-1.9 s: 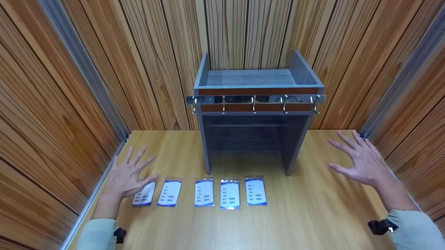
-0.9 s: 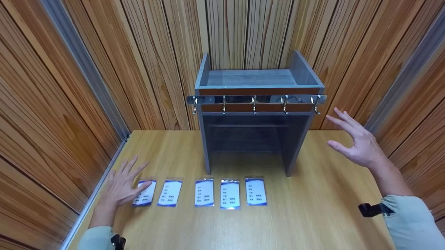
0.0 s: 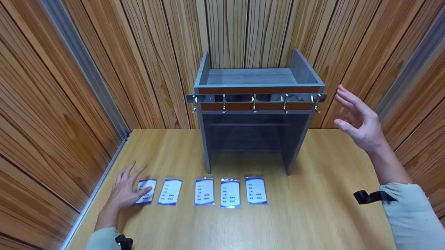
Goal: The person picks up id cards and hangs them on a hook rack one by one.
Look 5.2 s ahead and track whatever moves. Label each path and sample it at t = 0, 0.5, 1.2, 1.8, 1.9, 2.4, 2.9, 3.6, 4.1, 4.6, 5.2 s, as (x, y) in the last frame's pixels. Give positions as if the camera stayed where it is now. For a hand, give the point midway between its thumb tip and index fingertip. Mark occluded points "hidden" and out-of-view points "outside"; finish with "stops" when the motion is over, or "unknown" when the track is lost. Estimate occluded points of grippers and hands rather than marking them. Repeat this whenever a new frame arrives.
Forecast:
blue and white ID card in clear sleeve: (145, 191) (145, 191) (146, 189) (147, 186) (147, 185) (147, 185) (148, 183) (148, 180) (148, 177) (151, 173) (159, 166)
left hand: (152, 177) (153, 181) (153, 182) (152, 183) (152, 183) (152, 183) (153, 184) (153, 181) (153, 176) (157, 172) (166, 164)
right hand: (341, 109) (337, 100) (328, 95) (327, 94) stops

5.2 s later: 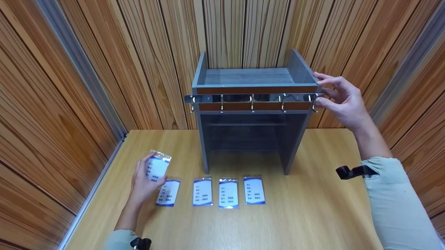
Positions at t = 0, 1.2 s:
blue and white ID card in clear sleeve: (157, 167) (174, 149)
left hand: (163, 165) (181, 147)

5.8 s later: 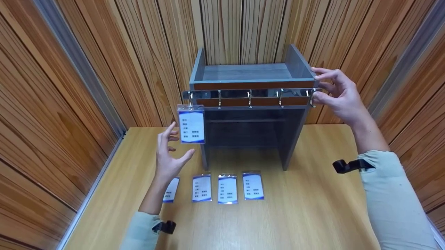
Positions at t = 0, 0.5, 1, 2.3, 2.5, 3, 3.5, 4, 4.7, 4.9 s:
left hand: (188, 138) (173, 148) (164, 157) (173, 178) (175, 181) (177, 184) (178, 187) (175, 188) stops

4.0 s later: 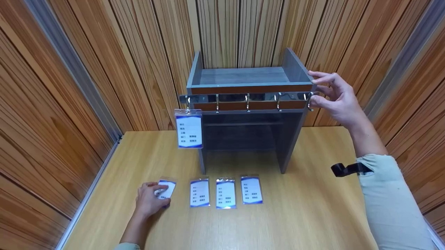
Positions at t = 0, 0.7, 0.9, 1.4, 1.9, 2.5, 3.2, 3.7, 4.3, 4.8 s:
blue and white ID card in clear sleeve: (165, 191) (165, 190) (165, 189) (167, 188) (167, 187) (169, 185) (173, 184) (177, 183) (183, 181) (188, 179)
left hand: (172, 193) (171, 194) (172, 193) (173, 191) (173, 190) (175, 189) (179, 187) (183, 184) (189, 183) (194, 180)

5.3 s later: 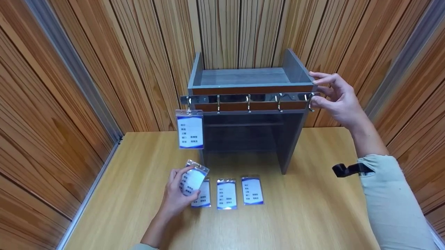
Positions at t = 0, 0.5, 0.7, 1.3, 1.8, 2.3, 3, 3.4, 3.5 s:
blue and white ID card in clear sleeve: (193, 178) (196, 177) (198, 176) (199, 169) (202, 163) (205, 157) (210, 147) (211, 140) (212, 138)
left hand: (200, 179) (203, 177) (203, 176) (205, 169) (208, 162) (211, 156) (216, 145) (217, 139) (218, 136)

